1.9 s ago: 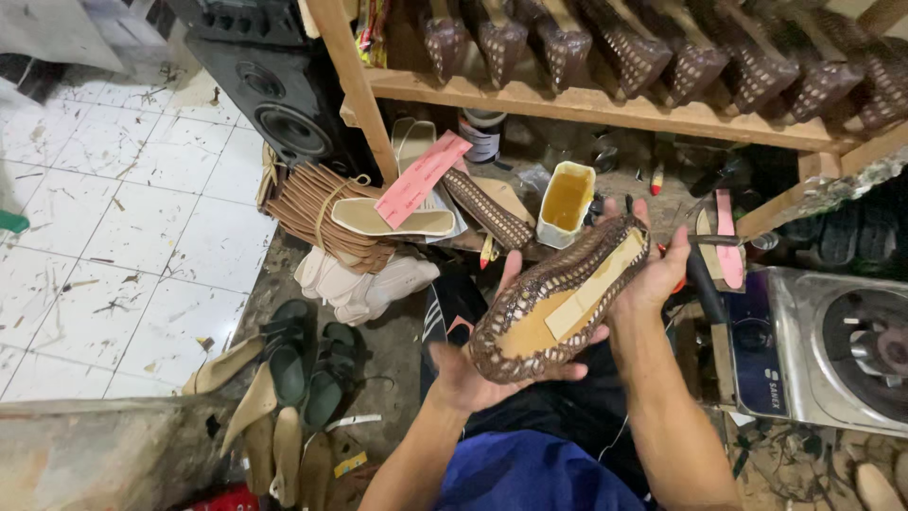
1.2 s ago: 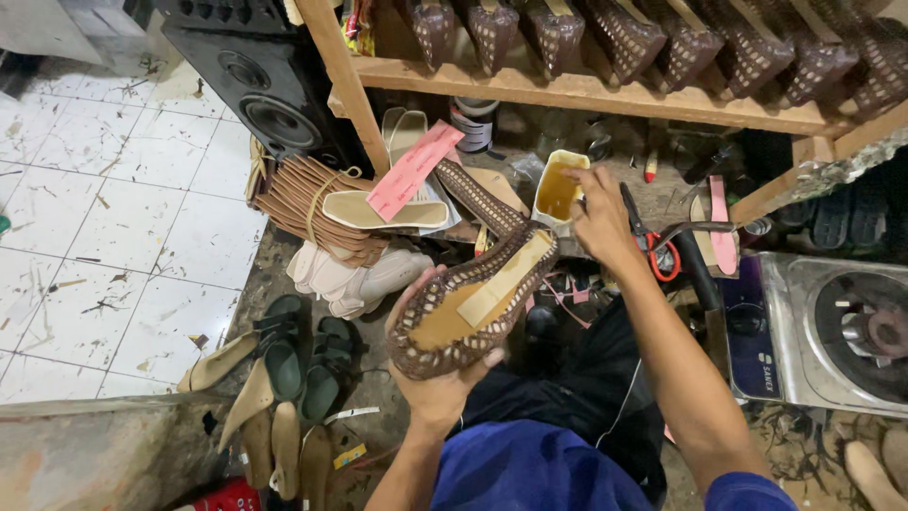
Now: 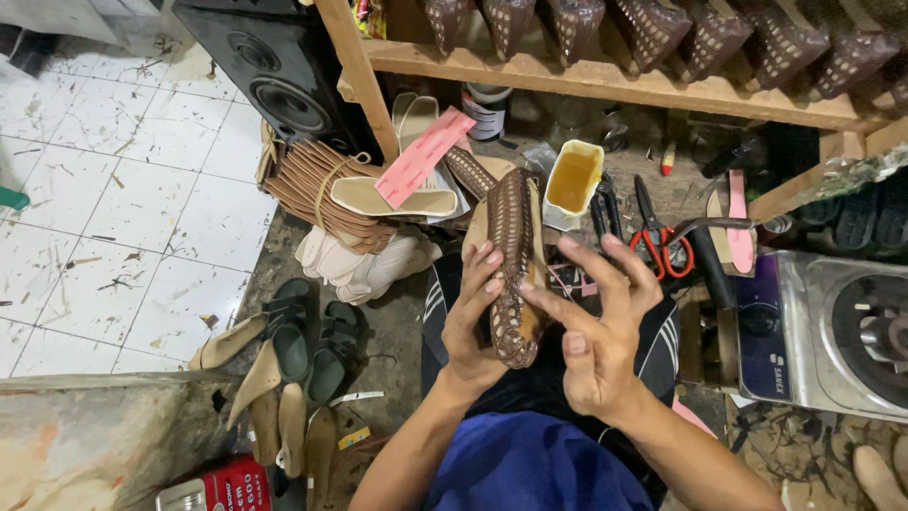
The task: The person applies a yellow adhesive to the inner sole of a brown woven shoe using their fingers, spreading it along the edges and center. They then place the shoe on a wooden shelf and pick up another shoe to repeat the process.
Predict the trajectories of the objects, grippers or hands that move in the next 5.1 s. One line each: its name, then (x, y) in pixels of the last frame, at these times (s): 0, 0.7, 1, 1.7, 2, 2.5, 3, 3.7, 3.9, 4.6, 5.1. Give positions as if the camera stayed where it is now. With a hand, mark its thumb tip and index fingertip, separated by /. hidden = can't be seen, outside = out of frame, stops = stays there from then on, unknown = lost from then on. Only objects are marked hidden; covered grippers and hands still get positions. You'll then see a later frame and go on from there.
brown woven shoe on a last: (511, 268) (520, 271) (524, 272) (530, 275) (532, 277) (538, 287) (535, 302) (514, 303) (486, 316) (523, 322) (521, 324)
left hand: (540, 322)/(499, 283) (549, 321)/(500, 276) (551, 324)/(505, 276) (554, 323)/(507, 273) (553, 323)/(516, 271) (562, 342)/(516, 269) (560, 354)/(525, 265) (484, 327)/(455, 251) (402, 296)/(444, 258) (496, 341)/(518, 263) (504, 347)/(519, 268)
right hand: (563, 333)/(530, 277) (570, 345)/(528, 294) (578, 342)/(536, 289) (571, 364)/(529, 316) (566, 357)/(534, 315) (561, 348)/(533, 309) (549, 342)/(528, 306) (594, 209)/(582, 189) (560, 195)/(569, 170) (563, 347)/(549, 267) (526, 347)/(541, 275)

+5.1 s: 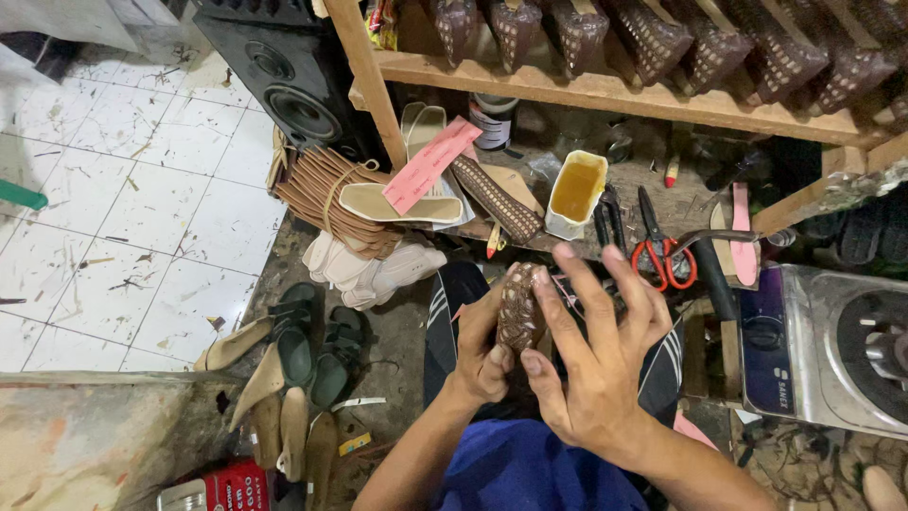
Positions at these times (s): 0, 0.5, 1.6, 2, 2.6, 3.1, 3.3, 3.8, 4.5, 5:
brown woven shoe on a last: (522, 329) (520, 338) (525, 354) stops
left hand: (504, 352)/(522, 274) (489, 338)/(524, 278) (483, 331)/(533, 275) (494, 310)/(531, 280) (492, 310)/(534, 281) (497, 308)/(530, 279) (496, 309)/(528, 276) (504, 320)/(531, 276) stops
right hand: (526, 351)/(542, 281) (537, 343)/(526, 289) (549, 322)/(535, 276) (543, 318)/(533, 279) (540, 334)/(530, 300) (542, 346)/(528, 311) (551, 338)/(537, 305) (556, 337)/(540, 303) (557, 335)/(539, 303) (555, 314)/(540, 284)

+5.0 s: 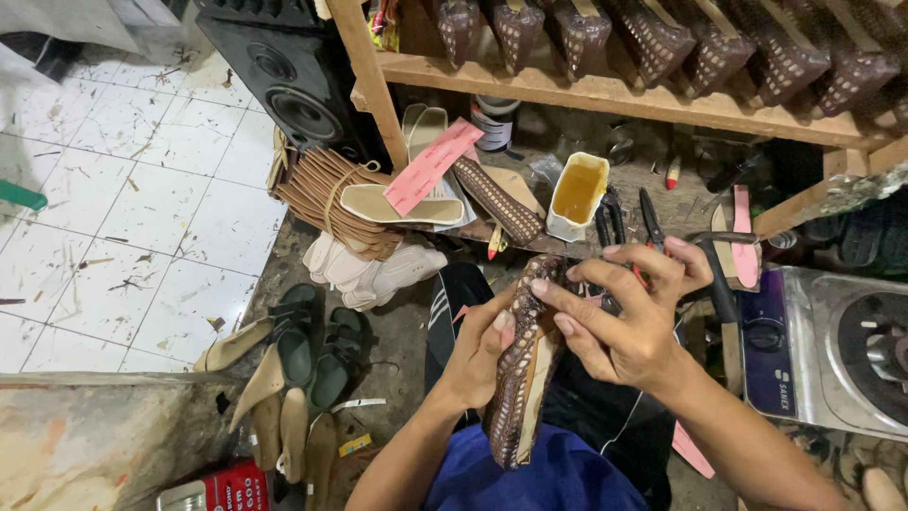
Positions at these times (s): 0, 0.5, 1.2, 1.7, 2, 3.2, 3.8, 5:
brown woven shoe on a last: (525, 362) (523, 360) (489, 337) (483, 349) (513, 345) (519, 364) stops
left hand: (507, 323)/(534, 284) (491, 318)/(536, 292) (429, 314)/(477, 278) (449, 340)/(464, 287) (491, 348)/(490, 279) (501, 358)/(508, 285) (499, 350)/(514, 282) (492, 338)/(512, 281)
right hand: (557, 316)/(543, 286) (556, 320)/(543, 286) (608, 208)/(599, 172) (588, 229)/(576, 205) (591, 303)/(564, 260) (566, 345)/(546, 284) (564, 361)/(540, 313) (561, 352)/(534, 318)

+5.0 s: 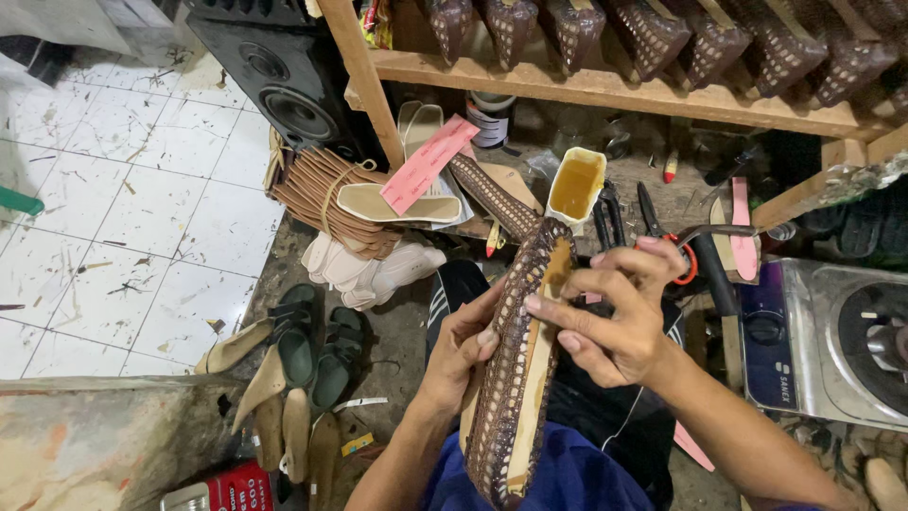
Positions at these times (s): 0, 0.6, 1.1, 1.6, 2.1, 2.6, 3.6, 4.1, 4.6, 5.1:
brown woven shoe on a last: (518, 363) (517, 363) (488, 325) (503, 312) (517, 317) (522, 319) (524, 309) (502, 287) (494, 289) (523, 283)
left hand: (491, 336)/(511, 279) (499, 340)/(512, 281) (445, 320)/(485, 301) (472, 306)/(494, 266) (490, 317)/(508, 264) (493, 320)/(512, 263) (495, 308)/(511, 258) (459, 296)/(494, 264) (454, 303)/(480, 264) (482, 299)/(501, 247)
right hand: (560, 349)/(532, 316) (561, 318)/(533, 285) (587, 215)/(564, 178) (577, 272)/(558, 251) (558, 327)/(536, 270) (561, 331)/(538, 280) (550, 374)/(529, 334) (580, 290)/(560, 264) (565, 217)/(583, 219) (551, 349)/(520, 302)

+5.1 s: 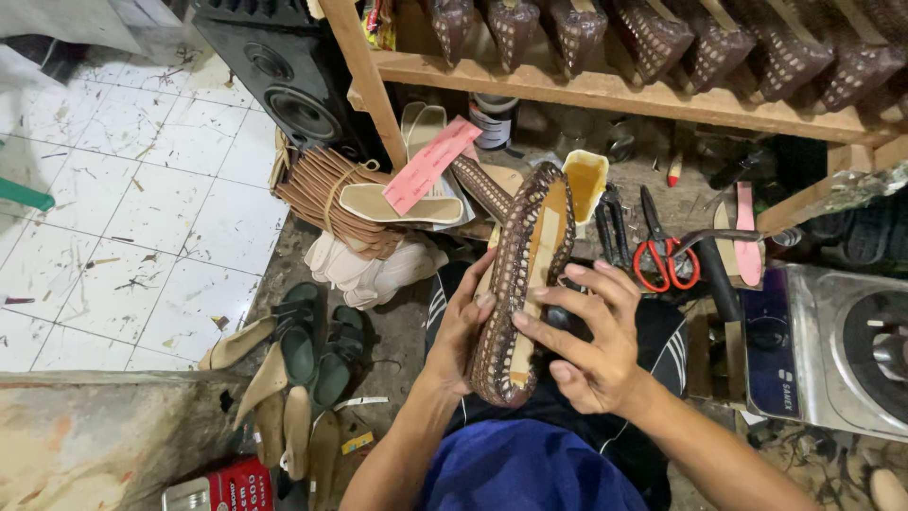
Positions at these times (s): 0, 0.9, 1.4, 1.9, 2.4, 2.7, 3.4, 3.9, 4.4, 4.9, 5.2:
brown woven shoe on a last: (522, 285) (528, 284) (529, 280) (526, 281) (531, 292) (533, 299) (507, 289) (499, 287) (508, 287) stops
left hand: (480, 301)/(501, 250) (497, 301)/(506, 247) (496, 298)/(508, 247) (494, 298)/(506, 245) (495, 316)/(513, 251) (496, 327)/(514, 256) (458, 301)/(498, 263) (457, 298)/(493, 266) (464, 296)/(501, 264) (474, 307)/(503, 265) (478, 312)/(500, 258)
right hand: (548, 353)/(517, 305) (549, 360)/(525, 326) (544, 391)/(520, 359) (543, 384)/(517, 352) (555, 346)/(532, 312) (563, 329)/(540, 298) (600, 218)/(578, 185) (592, 228)/(564, 217) (552, 290)/(514, 280) (585, 241)/(542, 233) (591, 249)/(546, 217)

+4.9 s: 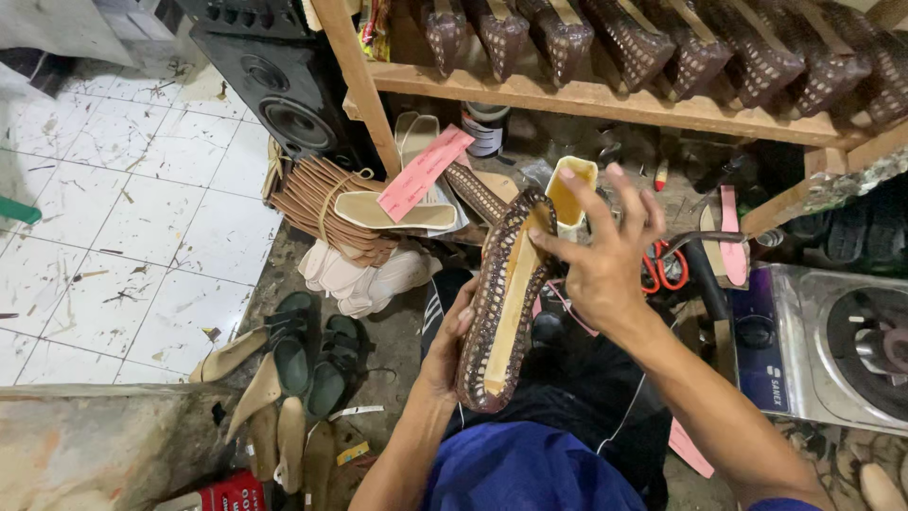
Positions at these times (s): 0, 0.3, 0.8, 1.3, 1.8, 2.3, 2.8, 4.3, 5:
brown woven shoe on a last: (505, 299) (508, 294) (491, 290) (485, 288) (509, 272) (523, 278) (543, 286) (603, 245) (491, 272)
left hand: (470, 310)/(498, 269) (475, 314)/(495, 261) (476, 319)/(464, 260) (443, 305)/(472, 259) (477, 282)/(488, 242) (488, 295)/(502, 241) (506, 305)/(522, 244) (600, 290)/(576, 210) (479, 313)/(452, 265)
right hand: (577, 243)/(535, 236) (584, 251)/(539, 220) (593, 216)/(571, 179) (586, 212)/(568, 193) (558, 340)/(515, 281) (563, 360)/(532, 296) (573, 374)/(551, 310) (680, 228)/(694, 194) (571, 219)/(551, 183)

